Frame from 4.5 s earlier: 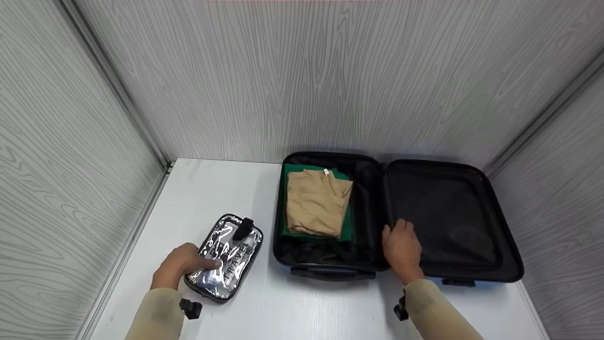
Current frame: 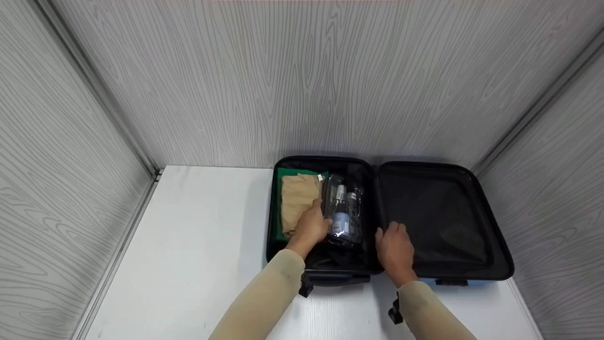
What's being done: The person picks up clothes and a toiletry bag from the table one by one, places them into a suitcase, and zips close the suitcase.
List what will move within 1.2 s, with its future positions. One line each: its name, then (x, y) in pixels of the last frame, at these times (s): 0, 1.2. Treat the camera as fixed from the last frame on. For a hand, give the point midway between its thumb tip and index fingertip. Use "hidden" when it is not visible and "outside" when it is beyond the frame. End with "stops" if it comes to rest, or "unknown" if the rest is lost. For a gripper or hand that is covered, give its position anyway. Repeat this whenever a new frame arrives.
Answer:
left hand: (321, 203) (334, 226)

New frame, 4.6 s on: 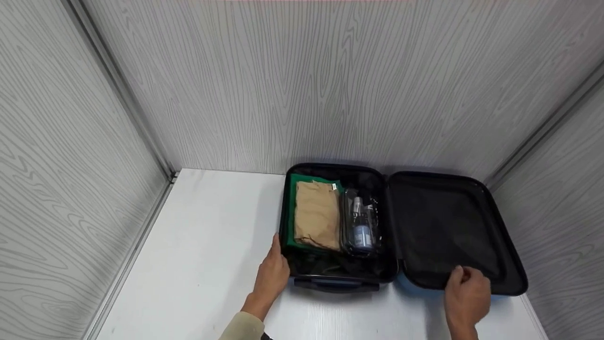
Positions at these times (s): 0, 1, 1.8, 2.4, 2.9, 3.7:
blue suitcase lid: (453, 232) (454, 233) (459, 229) (467, 218) (468, 206) (459, 192)
right hand: (457, 264) (458, 280) (459, 276) (466, 269) (470, 251) (458, 252)

